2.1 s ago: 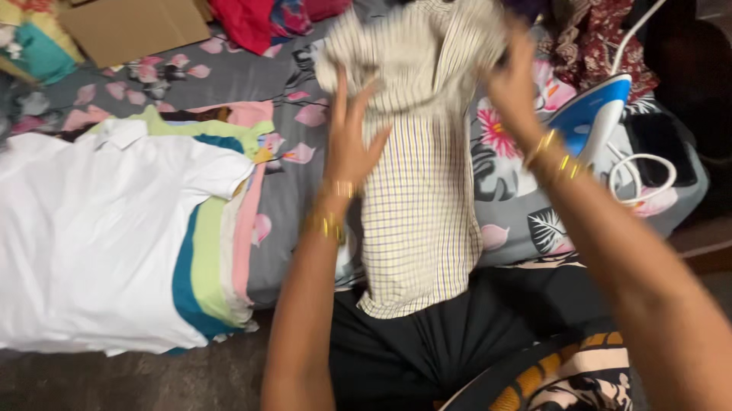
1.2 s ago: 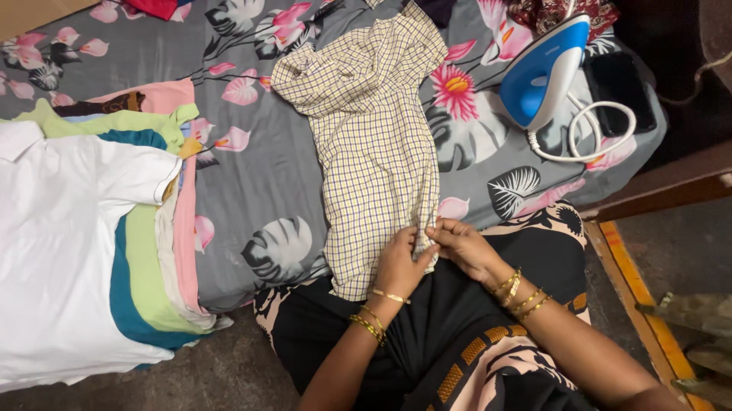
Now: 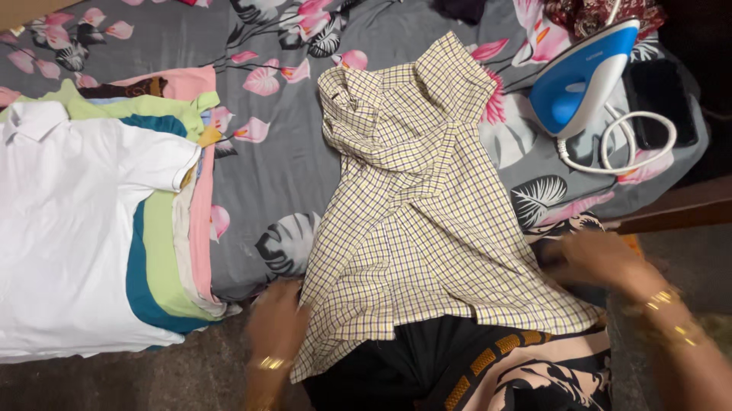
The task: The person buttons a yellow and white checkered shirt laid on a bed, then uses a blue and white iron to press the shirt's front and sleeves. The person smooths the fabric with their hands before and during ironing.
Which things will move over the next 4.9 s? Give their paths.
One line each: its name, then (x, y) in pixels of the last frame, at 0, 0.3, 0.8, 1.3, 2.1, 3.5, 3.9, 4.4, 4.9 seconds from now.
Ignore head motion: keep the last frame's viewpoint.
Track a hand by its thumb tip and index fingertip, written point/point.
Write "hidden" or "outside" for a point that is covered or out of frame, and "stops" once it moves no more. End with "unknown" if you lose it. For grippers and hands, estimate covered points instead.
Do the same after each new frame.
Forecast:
yellow and white checkered shirt: (409, 205) (415, 196) (413, 203) (382, 199) (374, 168) (373, 173) (369, 174) (370, 176) (374, 178)
left hand: (307, 308)/(296, 287) (444, 202)/(433, 166) (322, 173)/(331, 160) (190, 117)/(187, 117) (375, 276)/(356, 263) (372, 269)/(367, 268) (390, 274)/(387, 272) stops
right hand: (547, 276)/(561, 260) (461, 166)/(471, 162) (419, 96)/(426, 63) (446, 43)/(454, 42) (401, 260)/(412, 244) (415, 269)/(413, 267) (403, 273)/(400, 263) stops

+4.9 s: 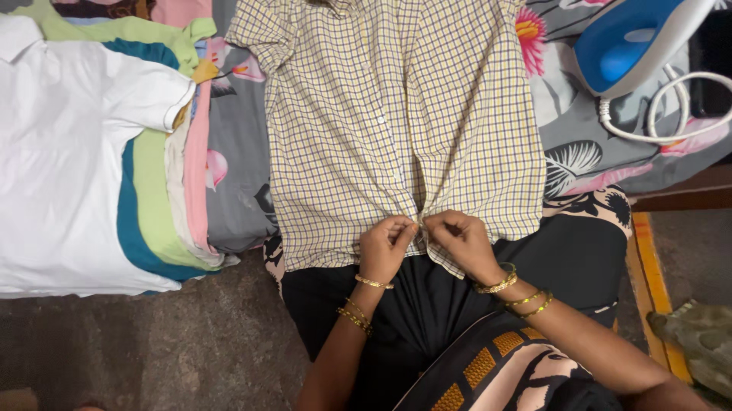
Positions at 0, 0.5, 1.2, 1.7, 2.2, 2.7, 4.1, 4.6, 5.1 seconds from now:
yellow and white checkered shirt: (403, 120) (407, 119) (405, 119) (406, 121) (406, 122) (407, 120) (409, 101) (413, 118) (409, 122)
left hand: (416, 225)/(413, 223) (415, 224)/(416, 219) (417, 220)/(415, 221) (414, 219)/(417, 223) (417, 221)/(418, 229) (411, 219)/(402, 222) (417, 174)/(415, 173) (412, 176)/(412, 172) (408, 176)/(407, 173)
right hand: (432, 229)/(427, 224) (430, 229)/(430, 224) (420, 231)/(428, 227) (421, 230)/(428, 225) (431, 228)/(428, 229) (448, 208)/(451, 203) (433, 181)/(439, 170) (431, 175)/(431, 168) (419, 182)/(419, 176)

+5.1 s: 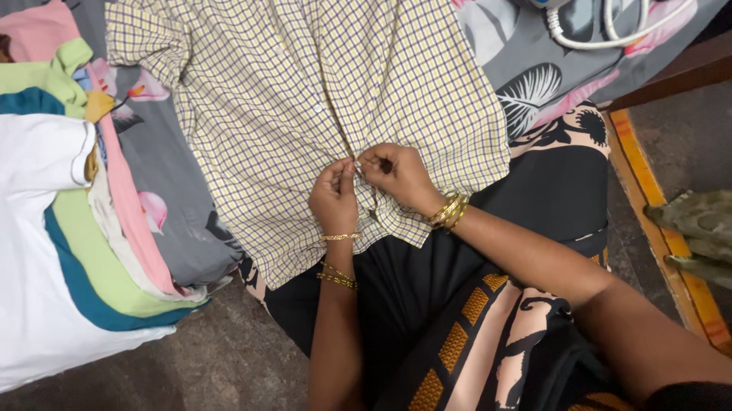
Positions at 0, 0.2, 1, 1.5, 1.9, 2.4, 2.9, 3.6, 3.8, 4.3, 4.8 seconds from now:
left hand: (350, 165)/(350, 161) (350, 166)/(350, 162) (349, 169)/(349, 165) (350, 170)/(348, 165) (348, 171)/(345, 165) (350, 169)/(345, 166) (343, 167)/(341, 166) (340, 167)/(339, 169) (339, 166)/(336, 167) (332, 175)/(321, 169) (251, 244)/(231, 252)
right hand: (361, 171)/(361, 163) (364, 168)/(363, 161) (365, 167)/(359, 165) (367, 171)/(361, 165) (363, 167)/(359, 167) (354, 174)/(360, 167) (351, 176)/(359, 169) (348, 176)/(354, 169) (349, 171)/(353, 167) (355, 171)/(356, 165) (464, 143)/(494, 136)

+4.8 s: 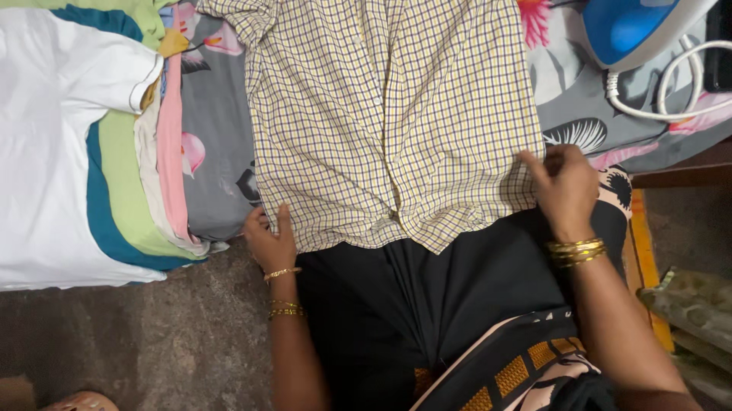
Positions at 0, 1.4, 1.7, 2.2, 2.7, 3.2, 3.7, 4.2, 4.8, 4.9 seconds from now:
yellow and white checkered shirt: (391, 94) (405, 109) (413, 78) (424, 76) (416, 78) (410, 97) (404, 103) stops
left hand: (287, 207)/(263, 211) (392, 133)/(390, 120) (411, 113)/(419, 99) (422, 107)/(418, 109) (414, 123)/(409, 110) (402, 129)/(391, 122) (401, 118)/(398, 117) (398, 124)/(397, 123) (397, 121)/(396, 116) (399, 118)/(396, 117)
right hand: (520, 159)/(549, 160) (429, 119)/(440, 104) (426, 104)/(436, 98) (423, 121)/(442, 99) (421, 111)/(427, 112) (426, 124)/(438, 126) (408, 125)/(417, 129) (410, 126)/(418, 126) (403, 122)/(413, 123) (401, 122)/(412, 124)

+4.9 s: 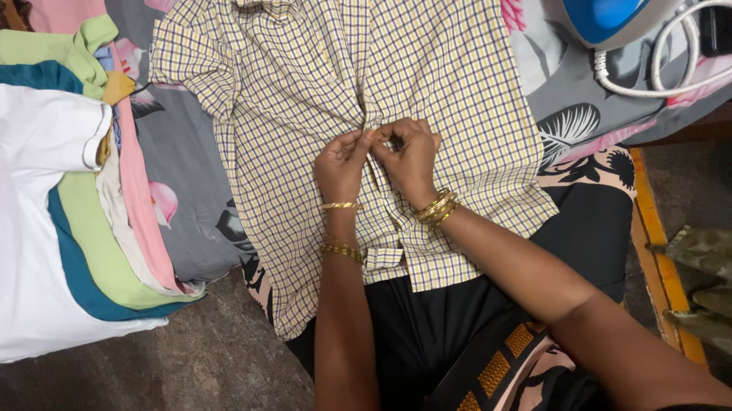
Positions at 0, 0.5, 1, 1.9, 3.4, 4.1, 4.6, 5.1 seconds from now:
yellow and white checkered shirt: (366, 121) (365, 121) (370, 118) (378, 121) (395, 156) stops
left hand: (364, 135)/(362, 132) (357, 133)/(350, 129) (361, 133)/(350, 129) (261, 235)/(253, 229) (368, 159)/(363, 159) (368, 158)/(366, 157) (369, 160)/(367, 158) (376, 159)/(366, 158)
right hand: (366, 140)/(378, 140) (367, 142)/(377, 144) (375, 134)/(381, 135) (541, 142)/(543, 135) (382, 160)/(392, 165) (382, 162)/(382, 161) (385, 163)/(381, 159) (376, 165)/(381, 158)

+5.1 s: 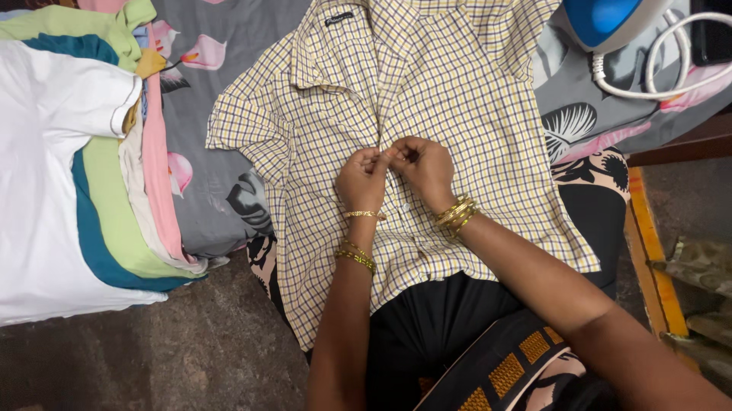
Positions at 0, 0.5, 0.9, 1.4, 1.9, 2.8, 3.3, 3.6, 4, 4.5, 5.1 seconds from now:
left hand: (388, 152)/(378, 152) (377, 150)/(371, 151) (375, 150)/(371, 147) (378, 144)/(367, 142) (363, 113)/(355, 101) (360, 89)/(357, 87) (360, 90)/(358, 87) (361, 93)/(359, 91) (364, 94)/(361, 93) (361, 93)/(359, 89) (359, 95)/(354, 91)
right hand: (388, 157)/(393, 151) (381, 159)/(390, 155) (385, 157)/(389, 157) (392, 145)/(398, 141) (379, 97)/(392, 114) (381, 84)/(385, 87) (372, 100)/(375, 99) (370, 102)/(375, 96) (376, 102)/(375, 99) (372, 95)/(375, 93) (367, 103)/(374, 102)

